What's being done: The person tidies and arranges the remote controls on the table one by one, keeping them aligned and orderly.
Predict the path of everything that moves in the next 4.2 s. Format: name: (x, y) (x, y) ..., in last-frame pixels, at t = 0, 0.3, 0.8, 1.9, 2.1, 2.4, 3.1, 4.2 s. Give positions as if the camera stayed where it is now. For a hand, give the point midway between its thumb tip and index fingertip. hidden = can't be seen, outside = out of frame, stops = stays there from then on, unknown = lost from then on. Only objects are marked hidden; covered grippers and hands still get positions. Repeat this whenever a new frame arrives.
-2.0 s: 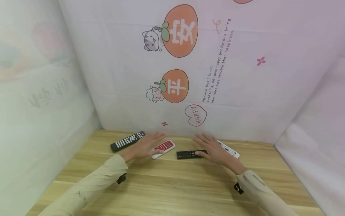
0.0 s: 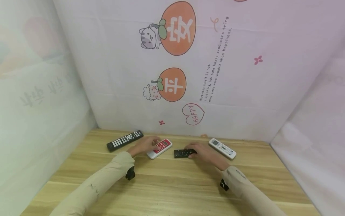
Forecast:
slim black remote: (190, 153) (190, 153) (191, 154) (191, 156) (191, 159) (190, 162) (189, 165) (186, 165)
right hand: (190, 153) (190, 153) (191, 152) (197, 153) (197, 156) (196, 157) (195, 160) (192, 159)

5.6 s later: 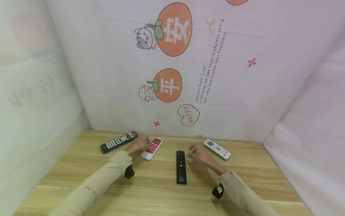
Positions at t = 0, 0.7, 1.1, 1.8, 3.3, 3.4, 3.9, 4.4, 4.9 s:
red and white remote: (151, 148) (152, 149) (152, 149) (150, 150) (151, 150) (151, 151) (152, 153) (154, 153) (159, 157)
left hand: (153, 146) (153, 146) (152, 147) (153, 149) (152, 148) (152, 148) (154, 149) (155, 149) (160, 151)
right hand: (192, 153) (204, 145) (212, 141) (217, 143) stops

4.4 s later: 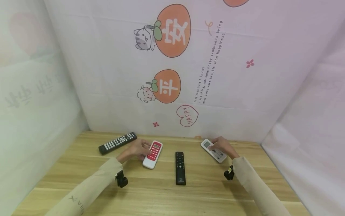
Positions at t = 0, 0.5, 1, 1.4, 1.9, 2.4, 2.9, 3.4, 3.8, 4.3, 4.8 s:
red and white remote: (153, 154) (158, 158) (161, 161) (163, 163) (165, 165) stops
left hand: (154, 150) (159, 152) (162, 155) (164, 157) (166, 159) (166, 160) (162, 154) (152, 143) (142, 138) (128, 137) (124, 140)

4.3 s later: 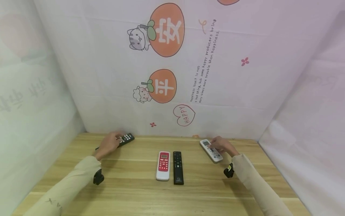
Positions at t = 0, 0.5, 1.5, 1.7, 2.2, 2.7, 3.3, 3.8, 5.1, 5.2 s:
white remote with screen: (211, 151) (211, 151) (210, 152) (209, 152) (204, 154) (199, 156) (198, 159) (196, 162) (193, 165) (193, 165)
black remote with white buttons: (115, 143) (116, 145) (118, 148) (118, 148) (118, 148) stops
right hand: (214, 146) (214, 145) (214, 148) (214, 149) (208, 149) (203, 151) (201, 154) (200, 157) (198, 160) (198, 160)

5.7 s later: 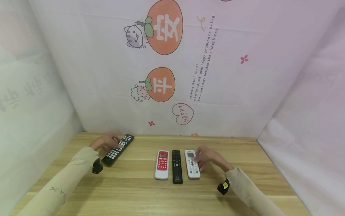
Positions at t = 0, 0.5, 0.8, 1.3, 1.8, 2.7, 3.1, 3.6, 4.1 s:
black remote with white buttons: (119, 149) (119, 150) (120, 150) (121, 150) (122, 151) (133, 153) (136, 155) (141, 159) (143, 162)
left hand: (123, 144) (123, 144) (123, 144) (123, 146) (126, 146) (135, 148) (138, 149) (143, 152) (145, 156)

